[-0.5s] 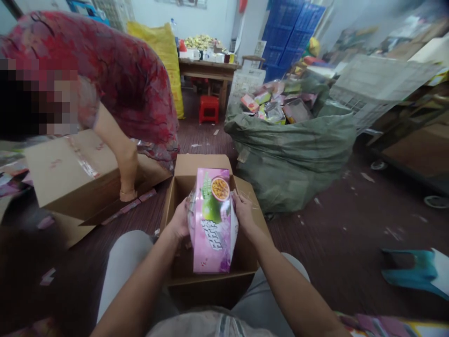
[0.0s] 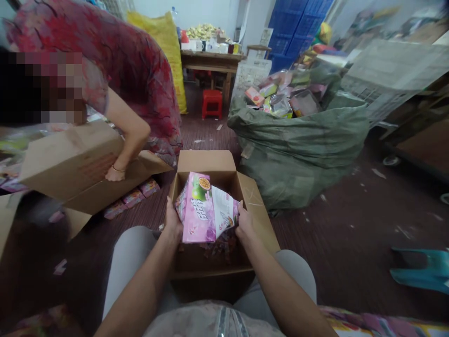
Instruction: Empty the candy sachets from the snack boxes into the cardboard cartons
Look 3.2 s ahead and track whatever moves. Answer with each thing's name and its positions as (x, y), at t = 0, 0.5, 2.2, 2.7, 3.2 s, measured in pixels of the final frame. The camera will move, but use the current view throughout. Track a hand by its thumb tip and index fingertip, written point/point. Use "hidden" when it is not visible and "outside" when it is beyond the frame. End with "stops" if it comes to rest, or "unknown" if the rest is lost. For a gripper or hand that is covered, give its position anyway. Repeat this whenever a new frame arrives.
pink passion fruit snack box: (205, 209) (207, 206) (212, 196) (230, 195) (272, 131)
left hand: (173, 198)/(191, 195) (185, 199)/(201, 194) (164, 175)/(187, 172) (171, 176)/(196, 173) (184, 218)/(186, 221)
right hand: (240, 199)/(232, 207) (221, 235)/(237, 209) (249, 201)/(251, 177) (256, 206)/(251, 191) (335, 136)/(293, 140)

